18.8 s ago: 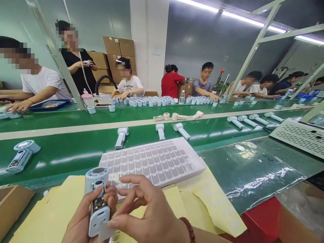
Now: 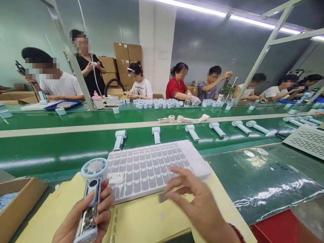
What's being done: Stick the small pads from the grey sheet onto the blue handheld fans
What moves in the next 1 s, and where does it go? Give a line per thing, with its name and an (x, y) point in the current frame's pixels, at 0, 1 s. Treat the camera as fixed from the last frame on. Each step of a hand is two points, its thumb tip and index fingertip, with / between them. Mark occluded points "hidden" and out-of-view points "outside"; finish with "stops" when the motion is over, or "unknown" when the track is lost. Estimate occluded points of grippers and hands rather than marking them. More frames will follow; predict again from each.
light blue handheld fan: (91, 197) (94, 207)
small grey pad: (163, 198) (99, 229)
left hand: (99, 199)/(105, 183) (100, 197)/(101, 189)
right hand: (167, 191)/(167, 171) (82, 242)/(105, 197)

